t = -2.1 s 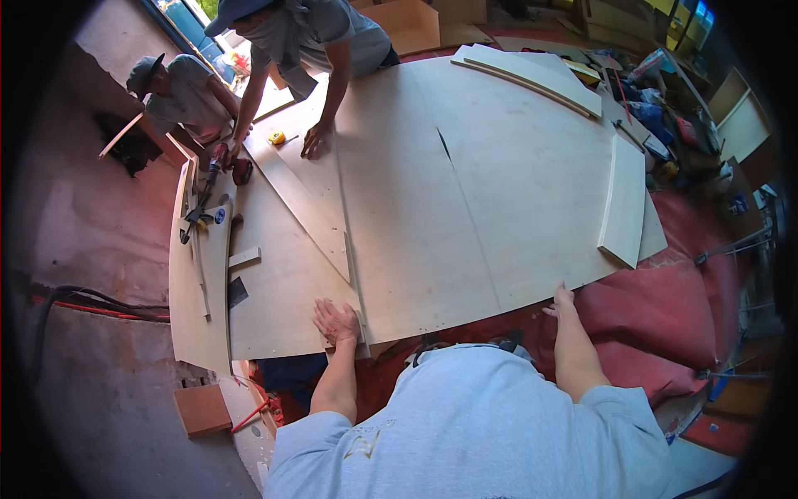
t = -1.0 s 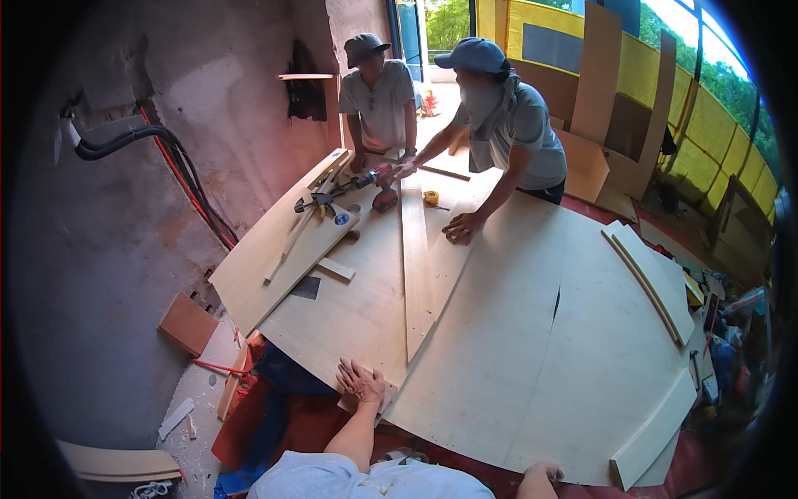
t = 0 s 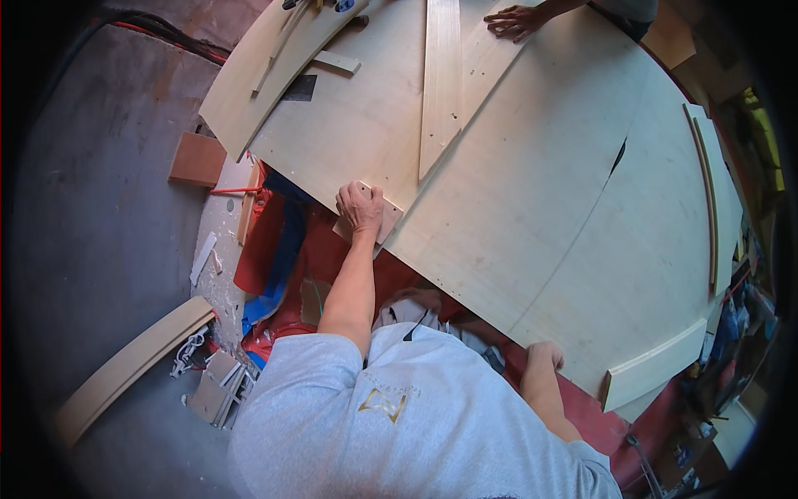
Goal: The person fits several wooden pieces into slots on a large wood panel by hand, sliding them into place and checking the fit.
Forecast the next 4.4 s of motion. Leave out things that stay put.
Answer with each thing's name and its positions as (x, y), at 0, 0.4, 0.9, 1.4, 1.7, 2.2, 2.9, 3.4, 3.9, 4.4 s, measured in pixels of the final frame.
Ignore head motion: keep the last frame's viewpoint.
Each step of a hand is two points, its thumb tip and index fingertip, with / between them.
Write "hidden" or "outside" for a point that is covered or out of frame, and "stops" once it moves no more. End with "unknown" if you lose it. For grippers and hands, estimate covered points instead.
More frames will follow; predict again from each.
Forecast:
left hand: (376, 188)/(358, 183) (370, 185)/(355, 183) (366, 186)/(349, 178) (372, 184)/(358, 177) (356, 193)/(342, 190) (376, 171)/(364, 169) (358, 175)/(346, 181) (359, 180)/(347, 185) (358, 187)/(346, 193) (352, 181)/(342, 190)
right hand: (562, 362)/(552, 358) (562, 362)/(549, 357) (560, 364)/(542, 355) (555, 360)/(544, 360) (556, 351)/(544, 349) (555, 354)/(543, 346) (548, 356)/(534, 354) stops

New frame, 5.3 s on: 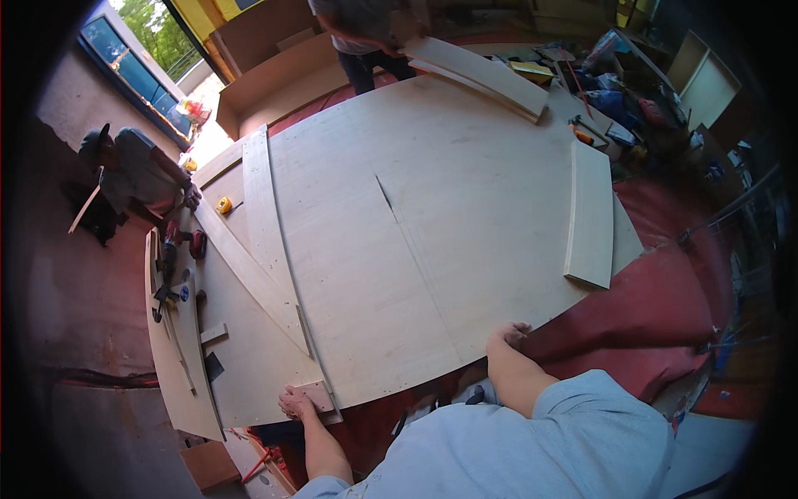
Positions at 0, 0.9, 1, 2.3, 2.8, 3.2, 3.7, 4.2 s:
left hand: (287, 385)/(288, 395) (308, 392)/(289, 389) stops
right hand: (530, 325)/(520, 336) (514, 316)/(517, 330) (516, 313)/(519, 328) (533, 303)/(532, 313) stops

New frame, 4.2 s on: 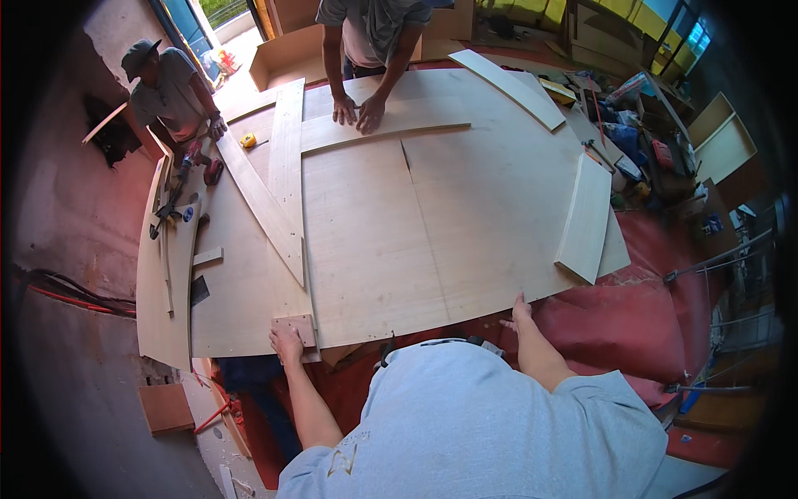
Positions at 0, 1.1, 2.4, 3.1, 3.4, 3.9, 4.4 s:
left hand: (296, 329)/(271, 328) (292, 329)/(269, 328) (372, 332)/(358, 340) (370, 333)/(360, 341) (373, 333)/(366, 339) (375, 326)/(373, 335) (340, 353)/(353, 351)
right hand: (521, 289)/(519, 301) (545, 298)/(532, 307) (534, 298)/(544, 302) (532, 301)/(540, 300) (536, 299)/(542, 296) (539, 300)/(543, 296) (547, 304)/(549, 300)

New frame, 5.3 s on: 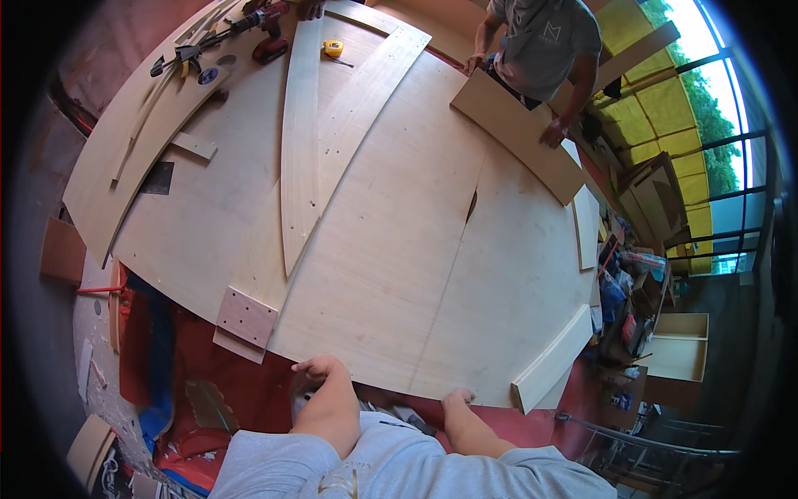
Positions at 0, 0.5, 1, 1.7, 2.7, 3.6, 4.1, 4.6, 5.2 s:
right hand: (456, 403)/(459, 405) (471, 395)/(462, 400) (471, 395)/(460, 397) (473, 394)/(458, 395) (461, 391)/(450, 396) stops

